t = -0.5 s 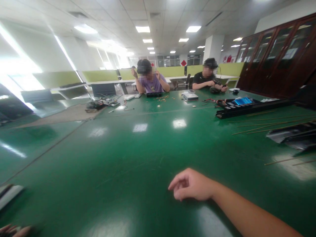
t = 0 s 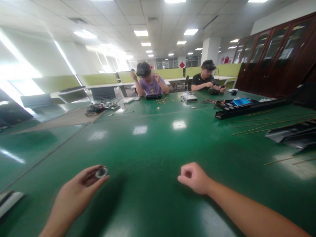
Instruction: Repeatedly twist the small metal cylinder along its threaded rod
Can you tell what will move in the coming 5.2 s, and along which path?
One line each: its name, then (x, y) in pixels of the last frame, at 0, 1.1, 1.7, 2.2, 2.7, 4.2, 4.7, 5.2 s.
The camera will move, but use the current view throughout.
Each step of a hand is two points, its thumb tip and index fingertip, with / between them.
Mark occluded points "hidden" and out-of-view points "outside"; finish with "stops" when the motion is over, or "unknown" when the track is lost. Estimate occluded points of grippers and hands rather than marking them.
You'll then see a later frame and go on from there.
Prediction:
right hand: (178, 179)/(187, 182) (182, 182)/(176, 175) (179, 183)/(176, 178) (178, 179)/(175, 178) (179, 180)/(176, 178) (179, 180)/(178, 179) stops

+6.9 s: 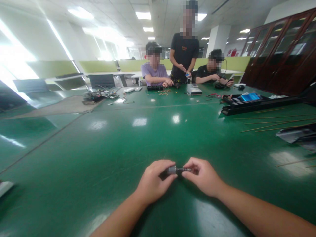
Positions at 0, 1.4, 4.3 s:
left hand: (174, 176)/(175, 165) (171, 173)/(172, 164) (138, 202)/(139, 183)
right hand: (184, 174)/(185, 172) (185, 173)/(186, 171) (183, 204)/(178, 197)

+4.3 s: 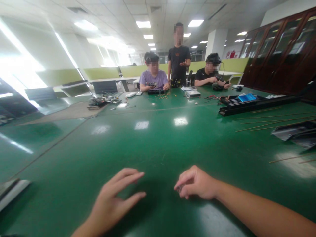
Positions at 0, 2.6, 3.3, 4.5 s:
small metal cylinder with threaded rod: hidden (88, 167) (173, 171) (175, 173)
left hand: (139, 194)/(140, 177) (96, 166)/(93, 161) (172, 176)/(172, 162) (176, 178)/(177, 171)
right hand: (179, 196)/(175, 191) (179, 196)/(174, 189) (183, 178)/(179, 164) (180, 178)/(179, 176)

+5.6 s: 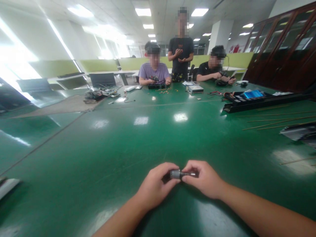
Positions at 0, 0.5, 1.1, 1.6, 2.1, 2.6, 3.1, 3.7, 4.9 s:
small metal cylinder with threaded rod: (178, 174) (177, 174) (177, 173) (177, 173) (177, 173) (176, 172) (176, 171) (175, 171) (172, 169)
left hand: (178, 180)/(179, 172) (177, 179)/(178, 171) (176, 179)/(178, 170) (177, 179)/(178, 170) (177, 179)/(177, 170) (176, 177)/(177, 167) (175, 178)/(176, 167) (175, 177)/(175, 167) (173, 175)/(173, 165)
right hand: (183, 178)/(184, 177) (183, 178)/(184, 177) (184, 177)/(184, 176) (183, 178)/(185, 176) (184, 177)/(185, 177) (184, 176)/(186, 175) (186, 175)/(188, 175) stops

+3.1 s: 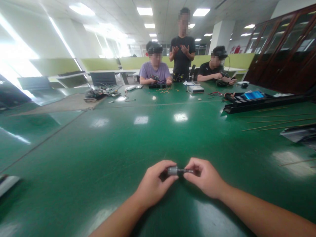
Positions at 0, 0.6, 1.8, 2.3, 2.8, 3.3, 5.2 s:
small metal rod fitting: hidden hidden (188, 170) (187, 170) (187, 169) (188, 169) (186, 179)
right hand: (186, 174)/(187, 175) (186, 174)/(189, 175) (187, 174)/(189, 174) (186, 173)/(189, 174) (187, 173)/(190, 173) (187, 173)/(190, 173) (183, 184)/(185, 182)

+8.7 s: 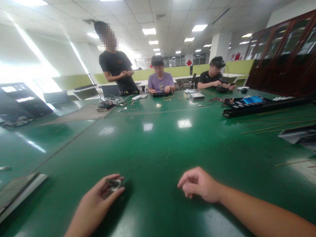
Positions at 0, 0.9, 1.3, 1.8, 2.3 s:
right hand: (181, 187)/(179, 186) (189, 177)/(183, 168) (187, 179)/(182, 173) (184, 178)/(180, 174) (184, 179)/(180, 176)

